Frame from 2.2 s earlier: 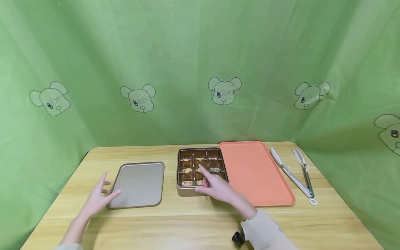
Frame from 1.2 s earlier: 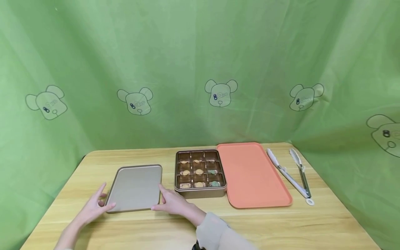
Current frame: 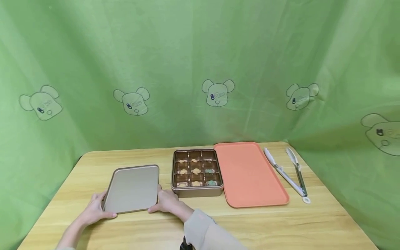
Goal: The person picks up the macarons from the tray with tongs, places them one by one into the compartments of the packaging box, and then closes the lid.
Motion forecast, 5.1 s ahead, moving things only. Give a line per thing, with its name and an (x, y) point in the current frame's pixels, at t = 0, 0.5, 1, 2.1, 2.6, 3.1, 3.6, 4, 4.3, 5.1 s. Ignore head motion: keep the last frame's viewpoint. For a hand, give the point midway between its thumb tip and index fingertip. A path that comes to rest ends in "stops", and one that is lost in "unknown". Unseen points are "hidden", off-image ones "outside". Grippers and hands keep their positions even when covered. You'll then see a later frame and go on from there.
square metal box lid: (132, 189) (132, 188) (132, 180) (171, 160) (195, 159) (202, 159) (199, 159) (198, 159) (198, 158) (197, 153)
left hand: (123, 201) (123, 201) (121, 194) (161, 172) (185, 170) (192, 172) (190, 172) (185, 166) (182, 164) (180, 159)
right hand: (164, 196) (166, 195) (167, 189) (205, 171) (229, 170) (237, 169) (235, 169) (234, 168) (234, 168) (234, 157)

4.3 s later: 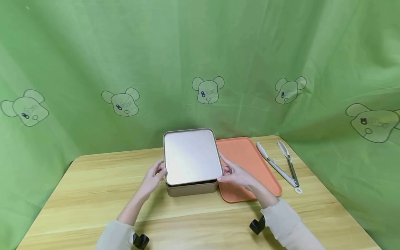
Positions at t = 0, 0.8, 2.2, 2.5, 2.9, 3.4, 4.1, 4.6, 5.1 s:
square metal box lid: (192, 156) (190, 150) (194, 162) (193, 161) (192, 162) (191, 162) stops
left hand: (176, 163) (174, 158) (177, 164) (178, 167) (179, 171) stops
right hand: (228, 164) (227, 153) (231, 161) (229, 162) (227, 164) (225, 165) (223, 167) stops

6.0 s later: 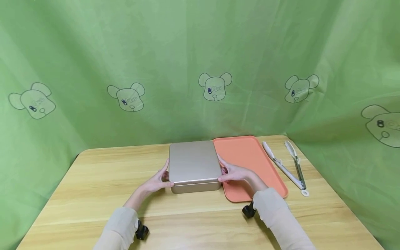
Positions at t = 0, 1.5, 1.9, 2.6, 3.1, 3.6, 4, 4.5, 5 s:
left hand: (182, 170) (181, 170) (181, 171) (182, 170) (181, 160) (185, 161) stops
right hand: (227, 165) (227, 166) (227, 166) (227, 166) (225, 157) (223, 157) stops

